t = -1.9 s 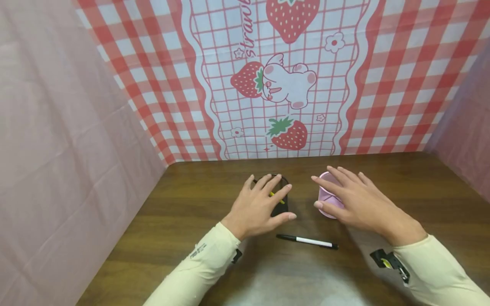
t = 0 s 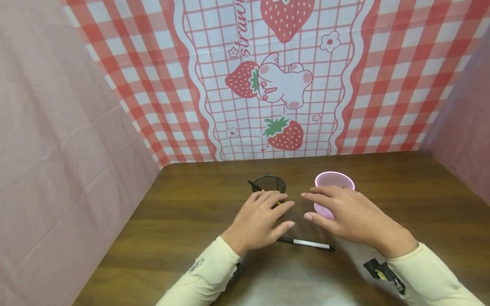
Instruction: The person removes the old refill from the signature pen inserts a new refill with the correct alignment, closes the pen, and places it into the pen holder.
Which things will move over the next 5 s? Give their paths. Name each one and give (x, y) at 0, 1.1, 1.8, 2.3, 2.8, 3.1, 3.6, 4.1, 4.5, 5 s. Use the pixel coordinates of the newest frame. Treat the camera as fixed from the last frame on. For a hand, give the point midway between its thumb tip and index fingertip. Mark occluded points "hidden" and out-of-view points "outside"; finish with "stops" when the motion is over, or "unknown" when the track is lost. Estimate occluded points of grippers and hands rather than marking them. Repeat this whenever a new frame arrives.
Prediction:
white pen barrel: (312, 244) (312, 244) (312, 244) (312, 244) (312, 244) (312, 244) (309, 243) (302, 235) (304, 228) (305, 219)
black pen grip with refill: (286, 240) (286, 240) (286, 240) (286, 240) (286, 240) (286, 240) (287, 241) (290, 235) (290, 227) (288, 218)
left hand: (298, 212) (294, 224) (290, 227) (284, 232) (284, 236) (284, 239) (284, 239) (286, 234) (287, 225) (285, 216)
right hand: (308, 205) (306, 217) (307, 225) (306, 228) (308, 227) (308, 228) (308, 228) (308, 230) (312, 231) (314, 223)

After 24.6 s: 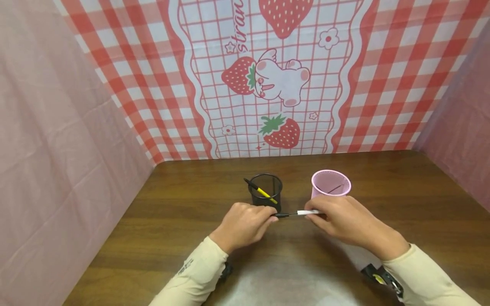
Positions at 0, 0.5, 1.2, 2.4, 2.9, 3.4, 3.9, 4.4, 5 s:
white pen barrel: (310, 212) (311, 211) (311, 210) (315, 208) (318, 207) (319, 206) (320, 207) stops
right hand: (311, 215) (311, 215) (310, 213) (317, 210) (318, 209) (321, 209) (323, 209) (326, 209) (328, 211)

